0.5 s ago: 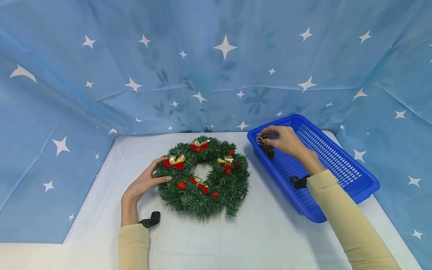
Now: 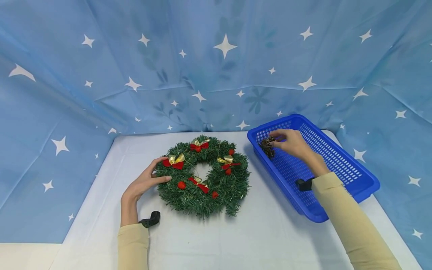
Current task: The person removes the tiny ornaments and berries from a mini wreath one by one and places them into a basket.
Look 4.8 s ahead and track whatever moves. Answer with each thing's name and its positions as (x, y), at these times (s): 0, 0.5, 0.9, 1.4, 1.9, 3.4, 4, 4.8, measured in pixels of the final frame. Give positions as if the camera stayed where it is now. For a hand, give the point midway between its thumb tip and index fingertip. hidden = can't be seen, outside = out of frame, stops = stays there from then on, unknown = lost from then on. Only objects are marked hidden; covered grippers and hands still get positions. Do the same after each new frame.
small frosted pine cone: (271, 141) (277, 144) (279, 146) (278, 149) stops
right hand: (275, 139) (282, 142) (283, 145) (282, 149) (281, 149) (280, 140) (276, 140) (265, 146)

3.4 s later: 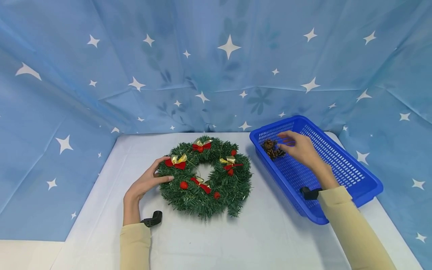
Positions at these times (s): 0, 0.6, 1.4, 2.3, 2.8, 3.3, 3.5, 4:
right hand: (282, 141) (279, 141) (268, 147) (243, 165) (234, 172) stops

